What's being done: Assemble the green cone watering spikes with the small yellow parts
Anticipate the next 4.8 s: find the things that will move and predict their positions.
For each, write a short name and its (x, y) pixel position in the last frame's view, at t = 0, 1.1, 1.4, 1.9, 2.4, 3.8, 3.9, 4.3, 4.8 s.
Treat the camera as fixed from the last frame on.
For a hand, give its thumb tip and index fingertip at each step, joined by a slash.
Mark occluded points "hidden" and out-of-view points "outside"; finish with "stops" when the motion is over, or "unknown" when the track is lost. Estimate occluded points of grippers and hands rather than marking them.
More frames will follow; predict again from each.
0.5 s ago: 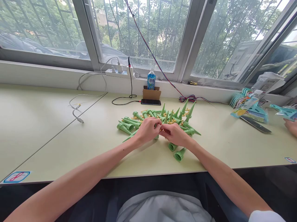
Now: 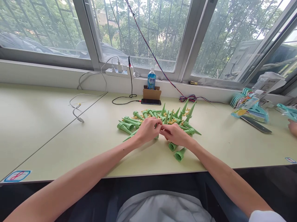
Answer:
right hand: (160, 131)/(164, 136) (161, 129)/(166, 134) (160, 130)/(162, 130) (161, 128)/(169, 135) stops

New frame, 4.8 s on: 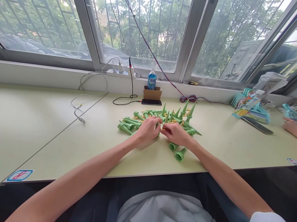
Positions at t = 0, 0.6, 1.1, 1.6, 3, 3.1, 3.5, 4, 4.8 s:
left hand: (160, 125)/(162, 125) (160, 128)/(163, 131) (160, 128)/(162, 132) (160, 127)/(163, 131) (160, 125)/(164, 121) (160, 125)/(164, 120) (161, 124)/(163, 119) (161, 124)/(163, 120) (161, 125)/(163, 122)

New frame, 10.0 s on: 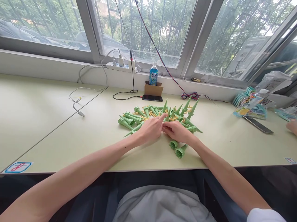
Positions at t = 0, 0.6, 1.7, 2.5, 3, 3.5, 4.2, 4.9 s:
green cone watering spike: hidden hidden hidden hidden (156, 126) (157, 123) (160, 119) (163, 114)
small yellow valve: hidden hidden hidden hidden (160, 124) (161, 124) (163, 119) (167, 119)
left hand: (161, 125)/(167, 118) (162, 120)/(166, 115) (162, 119)/(165, 113) (161, 118)/(165, 113) (159, 114)/(164, 112) (159, 112)/(162, 110) (161, 114)/(159, 101) (168, 125)/(169, 109)
right hand: (163, 129)/(163, 133) (163, 126)/(165, 132) (162, 125)/(165, 130) (162, 125)/(163, 131) (160, 127)/(161, 129) (162, 128)/(160, 123) (165, 118)/(172, 127) (168, 119)/(168, 128)

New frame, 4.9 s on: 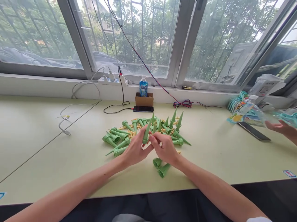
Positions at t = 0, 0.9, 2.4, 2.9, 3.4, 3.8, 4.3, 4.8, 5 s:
left hand: (153, 142)/(153, 125) (152, 138)/(152, 126) (151, 139)/(152, 131) (154, 138)/(152, 131) (152, 133)/(155, 126) (151, 133)/(153, 123) (148, 133)/(147, 130) stops
right hand: (151, 137)/(153, 146) (151, 133)/(154, 141) (149, 136)/(155, 141) (147, 140)/(154, 141) (147, 138)/(150, 142) stops

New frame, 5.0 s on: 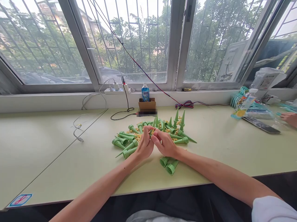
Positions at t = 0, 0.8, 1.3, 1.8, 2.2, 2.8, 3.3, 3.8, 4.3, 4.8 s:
green cone watering spike: (153, 127) (155, 127) (155, 127) (155, 127) (155, 127) (154, 127) (156, 130) (157, 131) (161, 128) (175, 121)
left hand: (154, 134)/(154, 131) (154, 135)/(155, 132) (154, 136)/(156, 132) (154, 137)/(156, 133) (154, 137)/(156, 133) (155, 134)/(155, 126) (162, 137)/(157, 123) (162, 138)/(159, 124) (160, 136)/(158, 126) (160, 136)/(160, 136)
right hand: (153, 137)/(158, 141) (154, 138)/(159, 144) (154, 138)/(159, 145) (154, 139)/(159, 145) (154, 139)/(159, 145) (153, 136)/(157, 143) (159, 126)/(161, 130) (158, 126)/(161, 129) (165, 121)/(167, 126) (175, 115)/(174, 116)

